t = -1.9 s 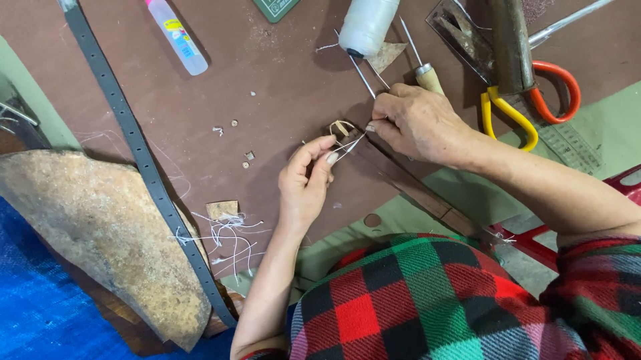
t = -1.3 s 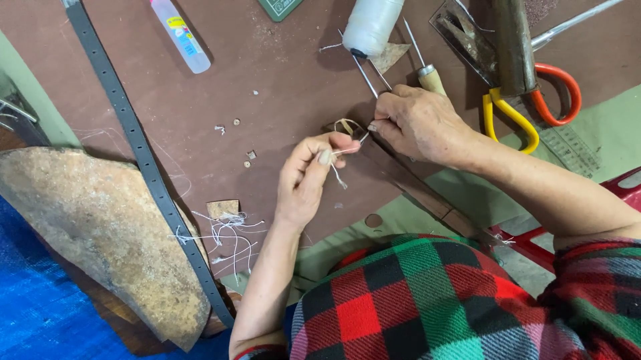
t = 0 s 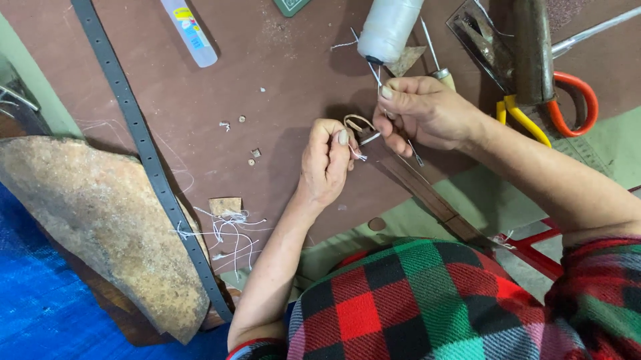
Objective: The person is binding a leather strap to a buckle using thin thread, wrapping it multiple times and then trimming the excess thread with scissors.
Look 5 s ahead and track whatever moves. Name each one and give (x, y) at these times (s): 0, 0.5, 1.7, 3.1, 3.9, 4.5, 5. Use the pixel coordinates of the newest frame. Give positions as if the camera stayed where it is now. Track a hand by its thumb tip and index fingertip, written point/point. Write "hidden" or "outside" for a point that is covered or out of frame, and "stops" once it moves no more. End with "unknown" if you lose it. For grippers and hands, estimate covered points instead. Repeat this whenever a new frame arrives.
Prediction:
brown leather strap with buckle: (421, 190) (421, 189) (445, 210) (425, 202) (424, 202) (432, 216) (434, 218)
thin white thread: (369, 139) (368, 136) (343, 112) (392, 121) (381, 134) (397, 134) (388, 144)
left hand: (340, 131)/(347, 142) (346, 140)/(345, 142) (313, 142)/(306, 134) (367, 136)/(357, 120) (365, 138)/(355, 121) (379, 148)/(368, 137) (378, 150)/(371, 150)
right hand: (381, 92)/(391, 114) (377, 85)/(392, 112) (367, 119)/(363, 122) (408, 80)/(405, 90) (396, 135)/(395, 135) (412, 120)/(413, 118) (397, 137)/(397, 118)

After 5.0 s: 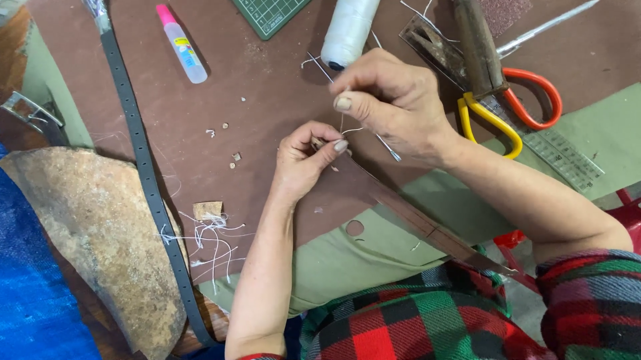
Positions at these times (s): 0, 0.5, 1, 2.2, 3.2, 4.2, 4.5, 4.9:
brown leather strap with buckle: (404, 209) (401, 206) (408, 198) (406, 201) (398, 193) (399, 189) stops
thin white thread: (343, 126) (334, 136) (346, 132) (345, 130) (331, 127) (349, 116) (346, 111) (342, 115)
left hand: (343, 142)/(336, 142) (325, 131)/(322, 127) (334, 134)/(330, 135) (320, 124)/(324, 125) (326, 120)/(325, 130) (333, 126)/(333, 119) (328, 116)/(333, 125) (327, 117)/(330, 125)
right hand: (336, 104)/(335, 88) (348, 138)/(336, 131) (358, 127)/(355, 129) (357, 124)/(362, 128) (327, 136)/(337, 120) (360, 107)/(365, 107) (357, 109)/(353, 99) (359, 114)/(369, 109)

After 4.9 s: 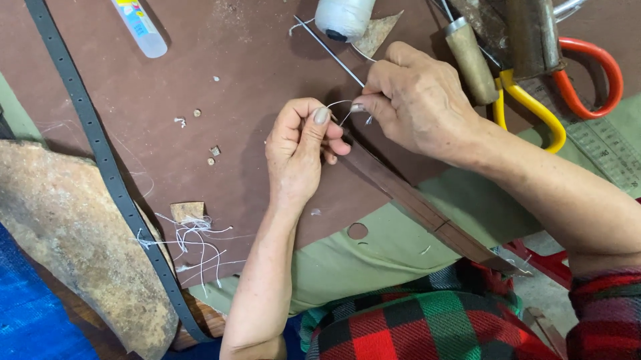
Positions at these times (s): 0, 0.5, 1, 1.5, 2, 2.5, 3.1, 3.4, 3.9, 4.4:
thin white thread: (343, 104) (349, 99) (348, 105) (347, 99) (345, 100) (356, 108) (338, 112) (348, 104) (352, 99) (346, 96)
left hand: (323, 110)/(328, 119) (330, 111)/(330, 111) (329, 110)/(331, 111) (342, 114)/(339, 114) (342, 116)/(335, 114) (344, 120)/(345, 109) (338, 121)/(346, 115) (335, 115)/(339, 116) (329, 113)/(336, 118) (330, 113)/(337, 120)
right hand: (363, 100)/(377, 95) (373, 103)/(352, 68) (367, 105)/(371, 105) (356, 83)/(360, 95) (354, 81)/(350, 92) (347, 89)/(346, 104) (342, 102)/(338, 116) (353, 83)/(352, 92) (360, 115)/(362, 113) (355, 115)/(355, 116)

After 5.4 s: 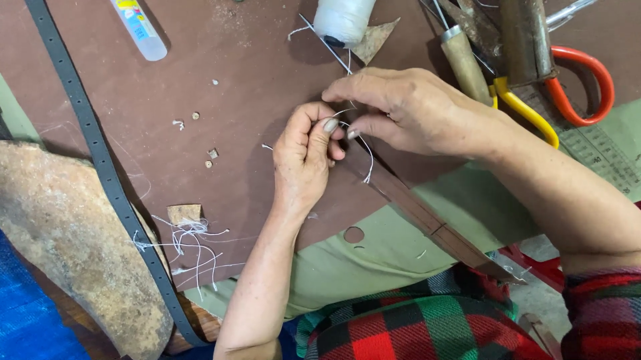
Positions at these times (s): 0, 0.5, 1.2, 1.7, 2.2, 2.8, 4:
thin white thread: (356, 132) (356, 133) (350, 120) (350, 117) (351, 138) (350, 136) (344, 123)
left hand: (328, 119)/(335, 126) (330, 120)/(336, 125) (330, 121)/(337, 125) (329, 120)/(336, 124) (328, 121)/(337, 127) (324, 121)/(327, 122) (348, 136)/(323, 115)
right hand: (354, 129)/(330, 99) (348, 116)/(334, 109) (347, 114)/(334, 116) (349, 112)/(337, 111) (340, 123)/(335, 116) (336, 127)/(333, 123) (346, 116)/(345, 113)

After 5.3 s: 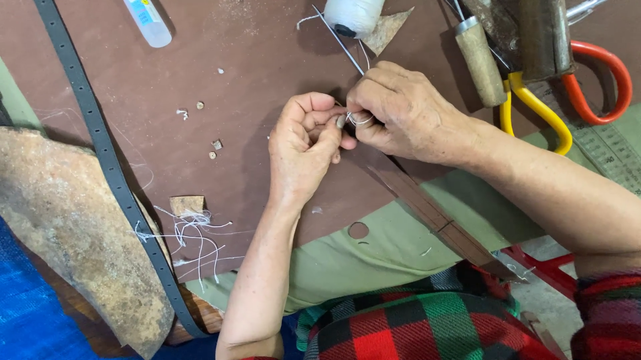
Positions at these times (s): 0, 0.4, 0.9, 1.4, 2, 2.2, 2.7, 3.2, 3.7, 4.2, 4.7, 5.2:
brown leather strap with buckle: (414, 196) (413, 196) (411, 193) (414, 191) (416, 192) (415, 192) (414, 190) (416, 189) (421, 192) (420, 194) (431, 195) (444, 198)
thin white thread: (354, 119) (355, 121) (349, 115) (356, 113) (360, 108) (360, 109) (356, 110) (351, 117) (344, 123) (338, 123) (353, 131) (369, 124)
left hand: (335, 123)/(331, 107) (336, 124)/(328, 109) (324, 135)/(318, 118) (323, 136)/(321, 119) (319, 143)/(323, 121) (318, 142)/(323, 120) (319, 142)/(329, 122) (316, 143)/(327, 122) (309, 155)/(328, 129) (338, 138)/(320, 118) (339, 151)/(339, 149) (308, 132)/(310, 128)
right hand: (360, 107)/(362, 111) (361, 104)/(359, 111) (391, 96)/(400, 106) (388, 106)/(402, 96) (389, 99)/(408, 89) (391, 108)/(362, 58) (371, 113)/(368, 94) (380, 94)/(396, 100) (378, 99)/(383, 101) (378, 95)/(382, 99) (380, 96)/(386, 97) (368, 91)/(385, 98)

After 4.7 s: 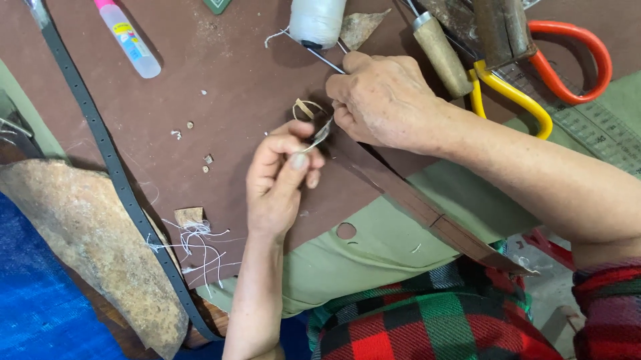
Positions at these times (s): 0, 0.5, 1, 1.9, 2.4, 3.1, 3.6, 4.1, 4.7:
brown leather strap with buckle: (401, 191) (403, 194) (399, 195) (388, 204) (398, 207) (394, 203) (391, 205) (396, 204) (399, 204)
thin white thread: (320, 136) (324, 129) (323, 137) (313, 143) (317, 122) (313, 103) (325, 120) (325, 113) (325, 126)
left hand: (303, 156)/(303, 155) (260, 142)/(262, 139) (296, 140)/(293, 139) (272, 144)/(272, 143) (313, 124)/(307, 119) (315, 121)/(319, 122) (316, 130)/(317, 118) (311, 132)/(325, 129) (315, 125)/(318, 128)
right hand: (347, 100)/(353, 101) (324, 98)/(342, 103) (311, 100)/(337, 116) (314, 97)/(330, 116) (325, 103)/(322, 101) (322, 136)/(339, 111) (324, 147)/(336, 142) (332, 114)/(319, 114) (326, 123)/(334, 125)

